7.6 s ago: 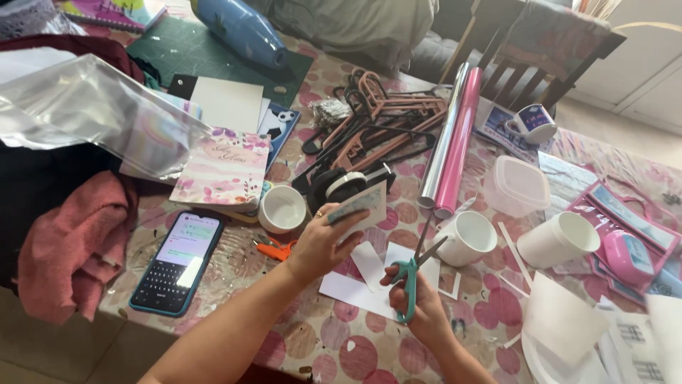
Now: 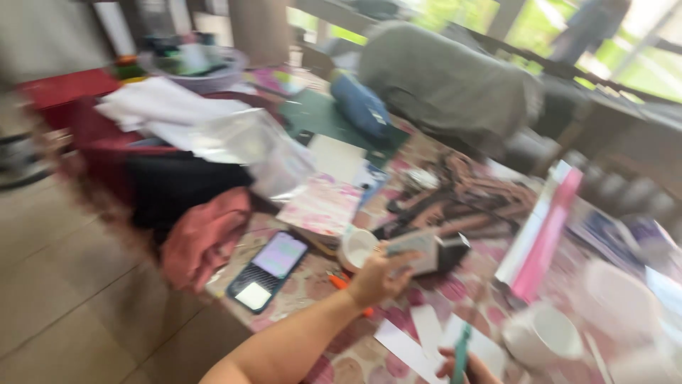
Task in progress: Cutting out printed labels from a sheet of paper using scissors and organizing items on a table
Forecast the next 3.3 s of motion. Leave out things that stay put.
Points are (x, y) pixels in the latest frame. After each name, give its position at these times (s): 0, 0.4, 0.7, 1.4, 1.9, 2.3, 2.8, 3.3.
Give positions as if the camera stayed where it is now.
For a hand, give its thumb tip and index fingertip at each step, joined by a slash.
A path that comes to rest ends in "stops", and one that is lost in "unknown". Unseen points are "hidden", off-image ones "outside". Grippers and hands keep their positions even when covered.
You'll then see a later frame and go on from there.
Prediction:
teal-handled scissors: (465, 336) (465, 339) (464, 340) (465, 339) (479, 347) (498, 352) (494, 352) (488, 349)
blue printed paper label: (412, 254) (414, 253) (414, 253) (413, 252) (420, 261) (451, 320) (443, 325) (438, 329)
left hand: (411, 271)/(421, 254) (414, 271)/(423, 257) (414, 272)/(424, 257) (414, 271)/(423, 255) (416, 282)/(429, 263) (432, 335)/(454, 310) (329, 96)/(366, 55) (344, 94)/(370, 40)
right hand: (456, 368)/(443, 353) (449, 362)/(440, 357) (449, 363)/(440, 357) (451, 362)/(441, 357) (448, 365)/(458, 346) (450, 359)/(479, 336) (444, 339)/(471, 320) (442, 359)/(468, 341)

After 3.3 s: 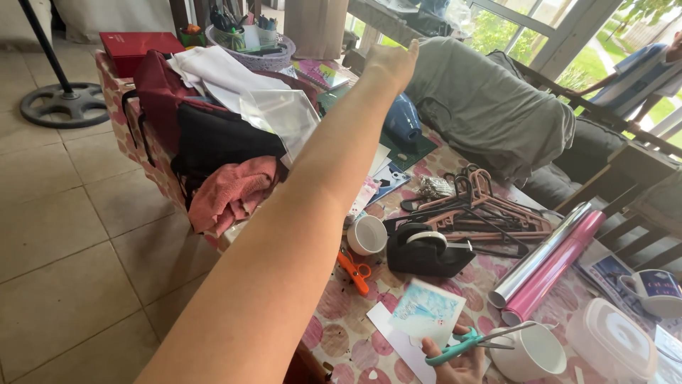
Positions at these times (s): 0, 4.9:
left hand: (383, 83)/(417, 39) (393, 74)/(418, 37)

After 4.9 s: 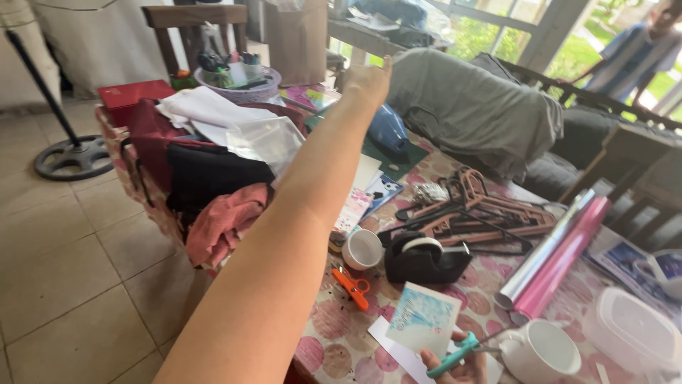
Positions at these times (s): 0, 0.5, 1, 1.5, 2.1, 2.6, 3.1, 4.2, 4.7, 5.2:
teal-handled scissors: (470, 346) (467, 345) (467, 346) (465, 346) (466, 346) (469, 345) (506, 355) (508, 365) (477, 359) (448, 354)
blue printed paper label: (424, 319) (423, 319) (428, 321) (424, 319) (424, 319) (429, 320) (463, 308) (452, 306) (435, 273) (422, 254)
left hand: (369, 93)/(388, 56) (384, 92)/(405, 55) (394, 95)/(413, 61) (386, 91)/(410, 50) (388, 86)/(411, 47) (418, 112)/(445, 76) (447, 307)/(456, 251) (430, 317)/(440, 309) (428, 294)/(436, 284) (422, 275)/(427, 268)
right hand: (424, 351)/(451, 336) (422, 352)/(449, 335) (423, 351)/(449, 335) (421, 352)/(450, 335) (422, 351)/(449, 334) (427, 351)/(454, 333) (456, 345)/(489, 335) (471, 346)/(471, 347) unknown

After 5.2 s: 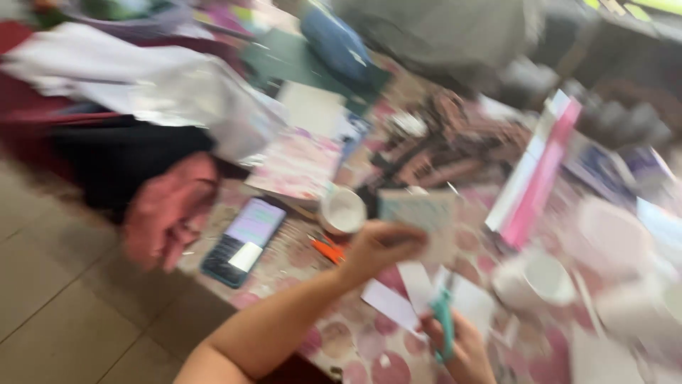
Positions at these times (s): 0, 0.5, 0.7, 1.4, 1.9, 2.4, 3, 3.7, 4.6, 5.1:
teal-handled scissors: (444, 305) (452, 316) (454, 317) (454, 318) (456, 318) (454, 319) (461, 326) (468, 331) (469, 325) (478, 321)
blue printed paper label: (418, 225) (429, 242) (430, 243) (431, 246) (431, 247) (431, 247) (440, 263) (446, 277) (444, 276) (453, 287)
left hand: (420, 250)/(424, 240) (433, 265)/(441, 241) (433, 267)/(441, 239) (433, 271)/(441, 243) (431, 271)/(441, 245) (431, 272)/(440, 245) (439, 292)/(449, 263) (444, 305)/(457, 275) (445, 304)/(457, 275) (450, 317)/(465, 288)
right hand: (430, 323)/(423, 325) (438, 340)/(428, 338) (440, 340)/(429, 340) (440, 342)/(432, 343) (440, 340)/(433, 345) (433, 337)/(436, 351) (437, 336)/(438, 352) (443, 333)/(444, 350) (445, 328)/(448, 349) (450, 333)/(449, 331)

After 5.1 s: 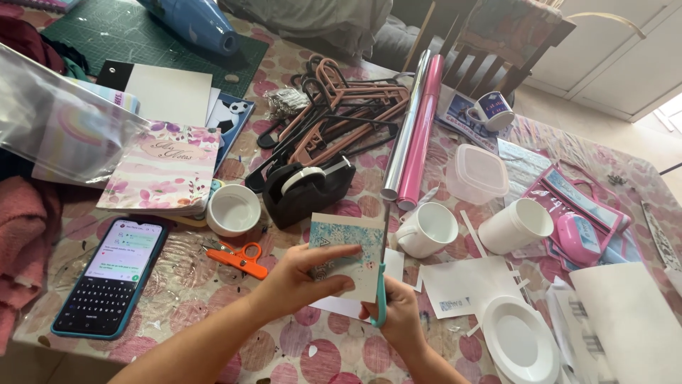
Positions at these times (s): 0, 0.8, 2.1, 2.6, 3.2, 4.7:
teal-handled scissors: (382, 276) (428, 267) (360, 292) (362, 291) (363, 291) (368, 289)
blue printed paper label: (347, 255) (348, 259) (322, 232) (323, 234) (323, 234) (328, 242)
left hand: (350, 285)/(359, 252) (345, 267)/(352, 249) (323, 260)/(329, 234) (325, 262)/(332, 236) (324, 261)/(331, 236) (331, 270)/(340, 244)
right hand: (359, 295)/(358, 293) (381, 271)/(403, 253) (345, 318)/(345, 322) (349, 319)/(345, 322) (347, 315)/(347, 323) (349, 308)/(356, 322)

